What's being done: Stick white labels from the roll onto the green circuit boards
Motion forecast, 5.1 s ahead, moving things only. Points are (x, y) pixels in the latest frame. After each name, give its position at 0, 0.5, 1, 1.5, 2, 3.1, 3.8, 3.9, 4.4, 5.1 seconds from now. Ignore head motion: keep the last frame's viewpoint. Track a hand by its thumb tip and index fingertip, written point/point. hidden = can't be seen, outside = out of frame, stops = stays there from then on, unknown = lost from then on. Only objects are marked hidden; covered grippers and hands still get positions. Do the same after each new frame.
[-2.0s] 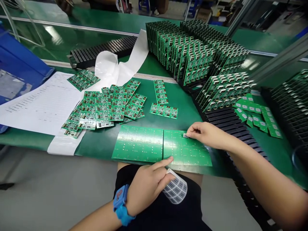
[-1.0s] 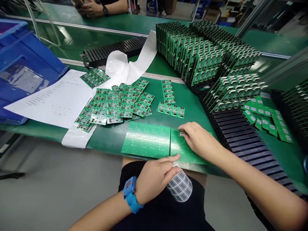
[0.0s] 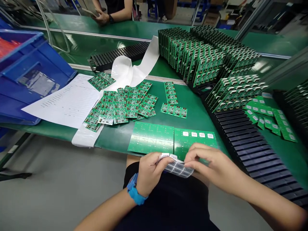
sheet of white labels: (177, 167) (181, 177) (177, 178) (158, 166) (155, 170) (148, 171) (144, 166) (146, 165) (140, 165) (137, 161)
left hand: (170, 156)/(170, 161) (181, 169)/(183, 169) (173, 168)/(175, 168) (150, 153)/(157, 155) (142, 154)/(152, 155) (139, 153)/(148, 153) (139, 156)/(143, 156) (139, 155)/(142, 155) (134, 156)/(137, 157) (126, 153)/(137, 149)
right hand: (188, 158)/(191, 164) (177, 131)/(180, 135) (174, 128)/(170, 122) (170, 131)/(167, 130) (158, 133)/(162, 136) (153, 129)/(149, 126) (148, 160)/(145, 159) (148, 162)/(144, 151) (142, 128)/(147, 131) (138, 125)/(135, 118)

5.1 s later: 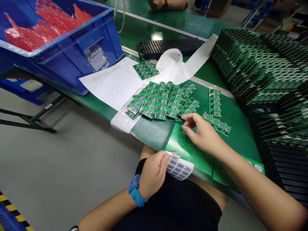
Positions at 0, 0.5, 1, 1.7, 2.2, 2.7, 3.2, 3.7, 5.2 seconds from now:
sheet of white labels: (179, 167) (179, 167) (177, 177) (173, 175) (172, 176) (179, 180) (179, 179) (178, 177) (191, 182)
left hand: (169, 154)/(177, 153) (167, 153)/(176, 156) (165, 159)/(173, 165) (169, 173)/(166, 153) (169, 166)/(166, 161) (173, 165)/(174, 169) (173, 165)/(174, 167) (167, 161)/(171, 167) (181, 164)/(186, 171)
right hand: (184, 128)/(182, 119) (181, 133)/(177, 128) (177, 141)/(179, 145) (186, 145)/(183, 137) (186, 153)/(184, 150) (185, 175)/(180, 167) (195, 150)/(196, 156) (199, 152)/(198, 145) (218, 159)/(220, 168)

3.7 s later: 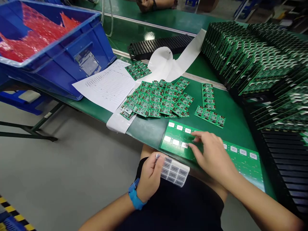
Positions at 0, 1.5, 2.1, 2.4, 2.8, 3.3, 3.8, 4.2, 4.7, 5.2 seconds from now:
sheet of white labels: (174, 171) (186, 174) (186, 174) (186, 173) (186, 174) (196, 180) (207, 183) (211, 184) (220, 199) (217, 195)
left hand: (162, 157)/(167, 162) (176, 158)/(181, 164) (176, 157)/(179, 167) (176, 156)/(180, 164) (177, 156)/(180, 154) (185, 160)/(189, 160) (201, 170)/(201, 174) (201, 169)/(198, 173) (217, 190)/(219, 192) (214, 185)/(215, 187)
right hand: (192, 145)/(191, 138) (211, 150)/(214, 158) (224, 154)/(219, 149) (220, 157)/(216, 153) (219, 157)/(217, 156) (216, 181)/(212, 169) (215, 180)/(206, 178) (231, 182)/(227, 189) (235, 162)/(235, 170) (238, 162)/(234, 155)

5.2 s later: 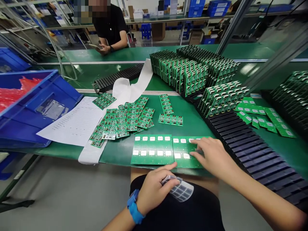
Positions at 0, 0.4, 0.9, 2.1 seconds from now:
sheet of white labels: (180, 189) (181, 179) (191, 183) (190, 184)
left hand: (176, 180)/(178, 182) (170, 170)/(178, 171) (179, 169)/(178, 182) (180, 170)/(183, 178)
right hand: (193, 151)/(191, 147) (196, 154)/(191, 149) (186, 171)/(185, 170) (218, 153)/(211, 149)

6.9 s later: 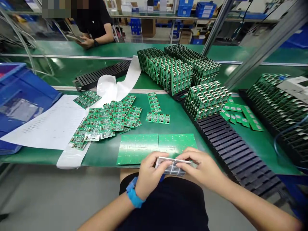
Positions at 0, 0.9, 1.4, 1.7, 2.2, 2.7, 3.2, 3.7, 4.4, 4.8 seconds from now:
sheet of white labels: (172, 166) (176, 177) (173, 179) (173, 175) (174, 173) (170, 177) (167, 178) (165, 178) (157, 169) (158, 165)
left hand: (168, 160)/(168, 155) (172, 163)/(173, 166) (172, 165)/(174, 167) (168, 160)/(172, 166) (166, 158)/(169, 167) (164, 162)/(166, 170) (163, 162)/(166, 170) (162, 161)/(161, 173) (150, 160)/(154, 161) (149, 159)/(153, 158)
right hand: (179, 163)/(177, 162) (192, 136)/(193, 139) (192, 136)/(192, 136) (187, 134)/(183, 129) (183, 139)/(181, 138) (177, 138)/(180, 140) (178, 133)/(176, 129) (169, 138)/(165, 135) (162, 165)/(159, 163) (162, 144)/(165, 148)

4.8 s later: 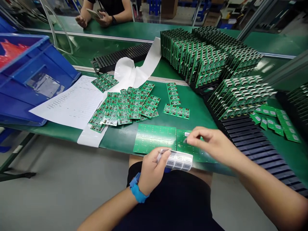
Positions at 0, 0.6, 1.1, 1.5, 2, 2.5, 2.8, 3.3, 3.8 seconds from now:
sheet of white labels: (178, 160) (179, 177) (161, 166) (161, 162) (154, 169) (153, 169) (153, 170) (146, 163) (148, 164)
left hand: (169, 153)/(172, 152) (181, 167)/(183, 170) (154, 152)/(159, 152) (150, 151)/(155, 159) (145, 154)/(152, 153) (145, 155)/(152, 154) (145, 155)/(152, 156) (135, 152)/(139, 164) (139, 154)/(143, 155)
right hand: (186, 140)/(187, 144) (183, 130)/(182, 125) (172, 130)/(167, 123) (164, 142)/(161, 139) (164, 129)/(166, 132) (163, 126)/(161, 119) (155, 127)/(152, 121) (149, 157)/(150, 152) (150, 160)/(146, 150)

